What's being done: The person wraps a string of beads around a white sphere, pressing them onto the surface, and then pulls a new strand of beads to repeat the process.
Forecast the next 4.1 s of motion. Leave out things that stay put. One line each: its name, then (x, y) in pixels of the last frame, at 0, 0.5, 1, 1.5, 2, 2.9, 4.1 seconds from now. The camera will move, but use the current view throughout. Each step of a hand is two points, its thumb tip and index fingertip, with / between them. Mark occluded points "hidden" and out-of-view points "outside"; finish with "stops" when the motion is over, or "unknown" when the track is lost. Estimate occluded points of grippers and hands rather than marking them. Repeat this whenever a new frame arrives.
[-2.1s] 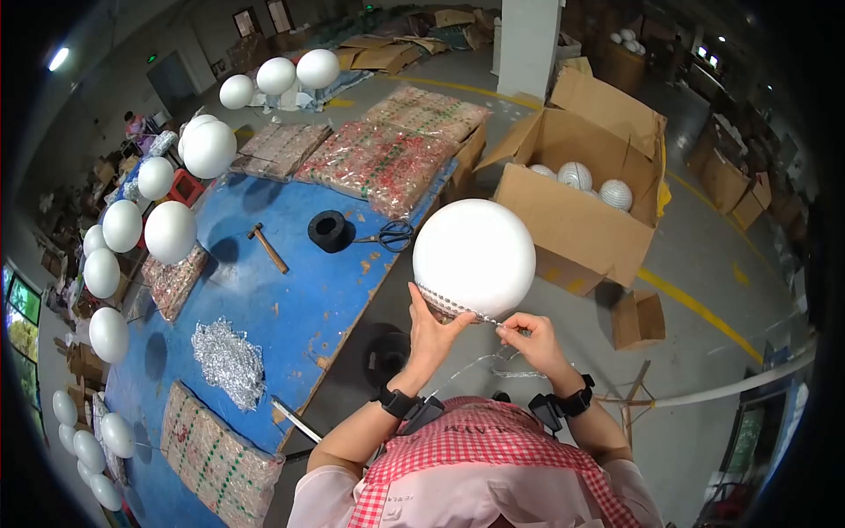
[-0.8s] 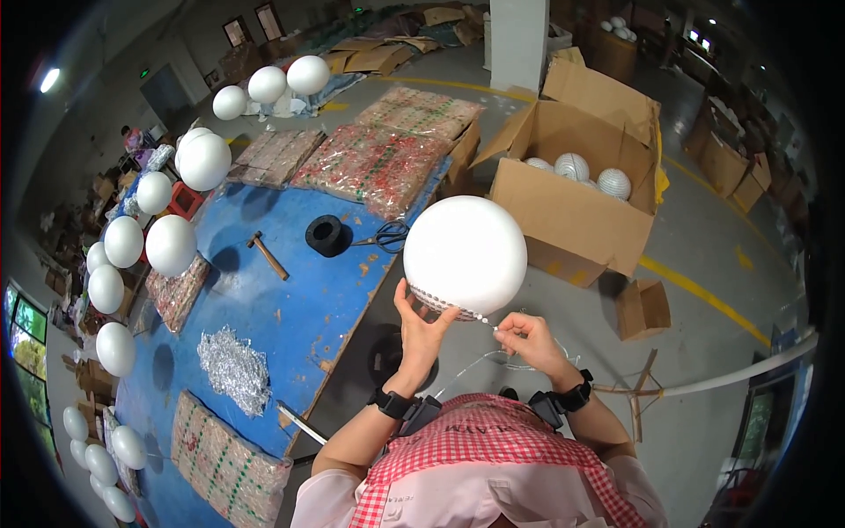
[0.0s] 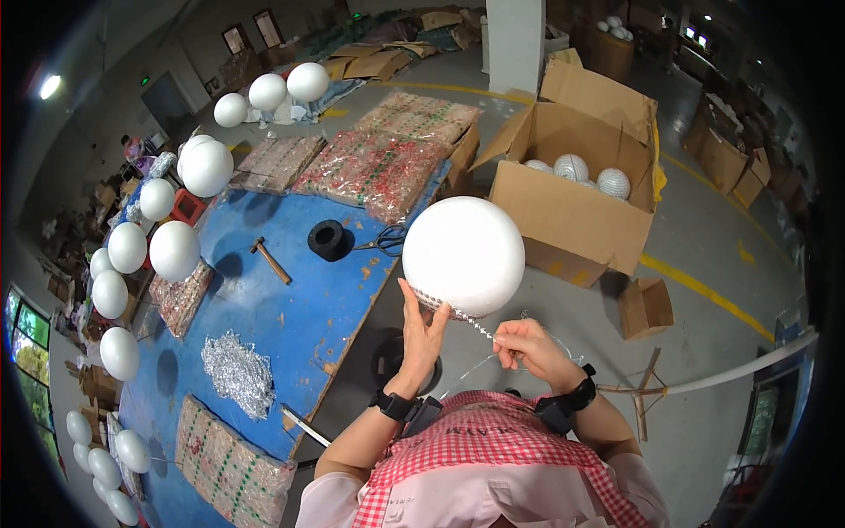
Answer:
silver bead string: (490, 337) (495, 317) (496, 324) (500, 327) (484, 328) (481, 331) (484, 323)
left hand: (446, 307)/(399, 280) (446, 305)/(400, 273) (456, 308)/(393, 276) (455, 312)/(395, 278) (469, 318)/(394, 279) (471, 318)/(395, 279) unknown
right hand: (498, 336)/(497, 351) (499, 318)/(496, 329) (497, 331)/(503, 328) (505, 331)/(508, 327) (494, 330)/(487, 326) (489, 340)/(483, 333) (484, 327)/(478, 337)

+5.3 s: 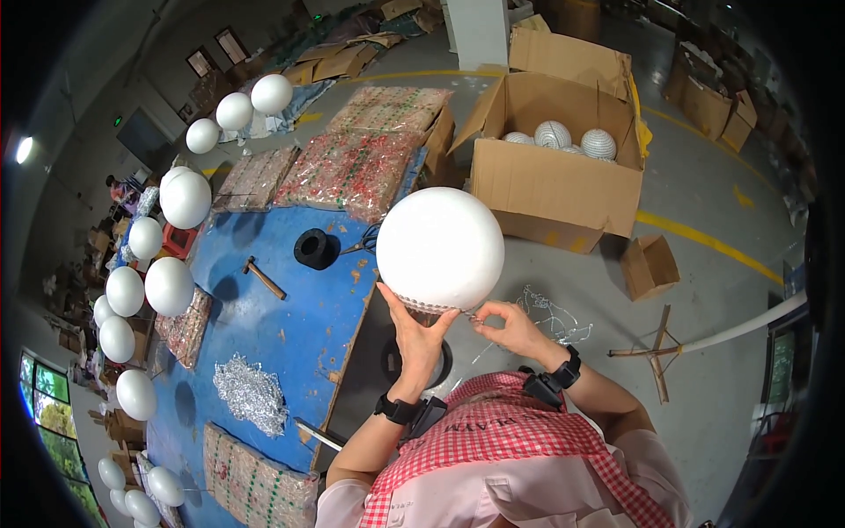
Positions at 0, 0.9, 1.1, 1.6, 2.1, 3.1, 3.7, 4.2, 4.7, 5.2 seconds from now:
silver bead string: (473, 317) (494, 312) (492, 308) (475, 306) (476, 306) (460, 303) (485, 305) (477, 295) (468, 293) (493, 298)
left hand: (458, 313)/(376, 284) (449, 309)/(373, 282) (443, 308)/(374, 283) (426, 303)/(394, 285) (422, 299)/(390, 288) (443, 299)/(380, 287) (434, 293)/(387, 289) (420, 289)/(395, 288) (431, 293)/(393, 284) (436, 292)/(389, 283)
right hand: (477, 329)/(479, 323) (499, 319)/(498, 317) (495, 312)/(497, 312) (475, 307)/(480, 309) (478, 311)/(483, 316) (464, 305)/(482, 311) (491, 308)/(490, 310) (479, 295)/(488, 301) (469, 300)/(484, 303) (500, 300)/(499, 305)

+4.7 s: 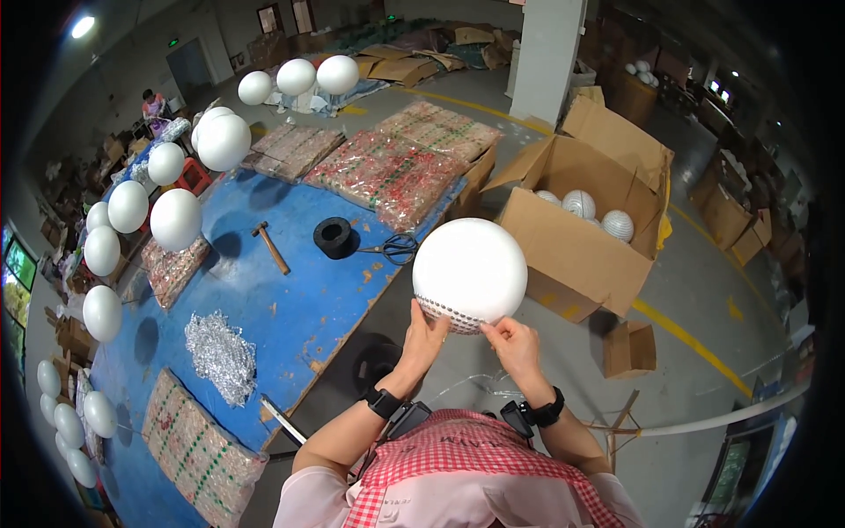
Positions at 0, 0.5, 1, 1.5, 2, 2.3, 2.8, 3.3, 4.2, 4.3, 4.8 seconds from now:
silver bead string: (482, 325) (509, 335) (504, 330) (491, 325) (511, 335) (509, 333) (501, 328) (511, 331) (504, 334) stops
left hand: (450, 314)/(412, 295) (457, 315)/(409, 294) (447, 310)/(410, 294) (436, 305)/(421, 302) (457, 313)/(411, 295) (448, 310)/(407, 297) (443, 304)/(415, 302) (455, 315)/(414, 301) (448, 306)/(416, 297) stops
right hand: (482, 331)/(494, 338) (514, 338)/(512, 342) (510, 333)/(512, 333) (490, 324)/(500, 332) (510, 345)/(509, 355) (515, 337)/(510, 339) (505, 331)/(508, 336) (511, 343)/(509, 350) (508, 341)/(510, 341) stops

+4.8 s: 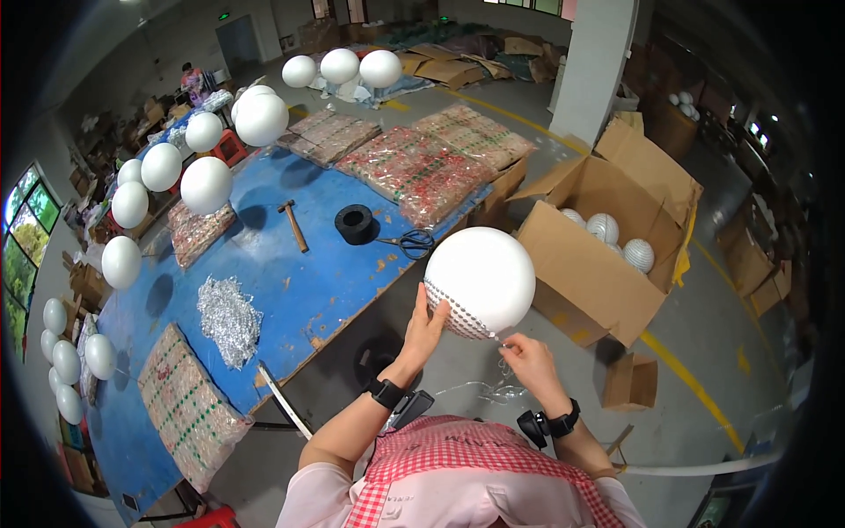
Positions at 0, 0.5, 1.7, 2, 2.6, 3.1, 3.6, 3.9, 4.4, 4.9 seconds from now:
left hand: (451, 305)/(419, 286) (461, 309)/(418, 286) (445, 298)/(422, 284) (449, 302)/(421, 282) (451, 301)/(418, 289) (453, 310)/(419, 283) (473, 324)/(415, 284) (467, 321)/(415, 285) (468, 326)/(415, 285) (459, 315)/(415, 288)

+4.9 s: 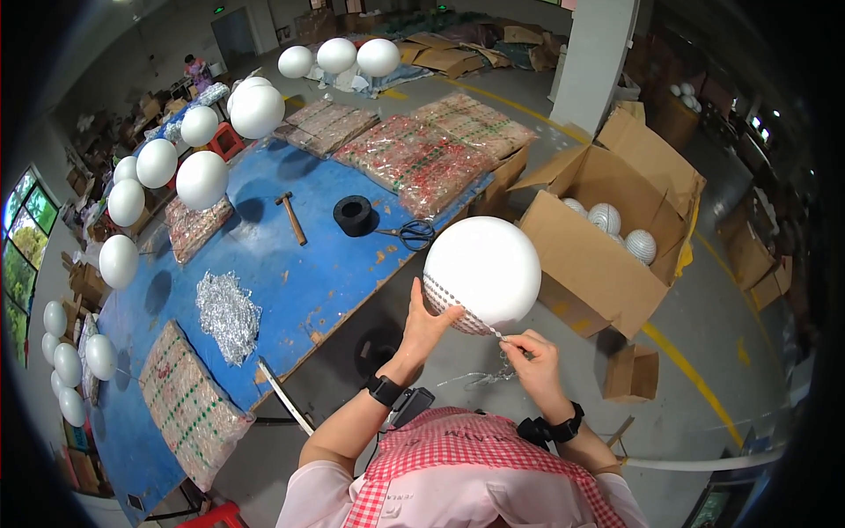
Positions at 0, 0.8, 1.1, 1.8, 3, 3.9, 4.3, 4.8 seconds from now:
silver bead string: (500, 337) (499, 349) (515, 333) (519, 332) (503, 353) (508, 331) (493, 342) (480, 342)
left hand: (461, 309)/(416, 281) (459, 310)/(421, 277) (459, 307)/(411, 284) (459, 307)/(415, 283) (464, 311)/(415, 282) (452, 301)/(419, 283) (464, 313)/(417, 281) (475, 324)/(413, 285)
right hand: (505, 342)/(504, 341) (498, 358)/(495, 365) (519, 344)/(512, 345) (524, 344)/(520, 346) (512, 366)/(511, 358) (511, 340)/(504, 338) (503, 341)/(493, 344) (487, 343)/(477, 344)

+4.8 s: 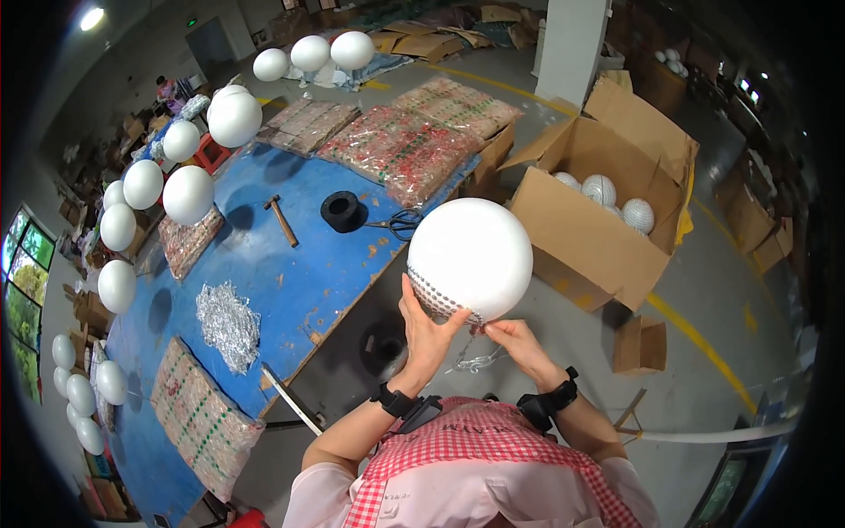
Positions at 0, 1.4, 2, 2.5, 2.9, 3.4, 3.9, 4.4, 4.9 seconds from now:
silver bead string: (478, 329) (500, 324) (477, 315) (482, 347) (518, 323) (511, 329) (516, 334) (493, 347) (476, 354)
left hand: (469, 312)/(402, 277) (456, 303)/(400, 277) (454, 307)/(406, 274) (460, 309)/(398, 276) (447, 300)/(400, 280) stops
right hand: (485, 329)/(475, 332) (499, 331)/(504, 331) (479, 319)/(489, 325) (485, 359)/(485, 360) (525, 332)/(513, 340) (518, 337)/(518, 331) (524, 339)/(515, 346) (505, 354)/(503, 359) (486, 369)/(485, 372)

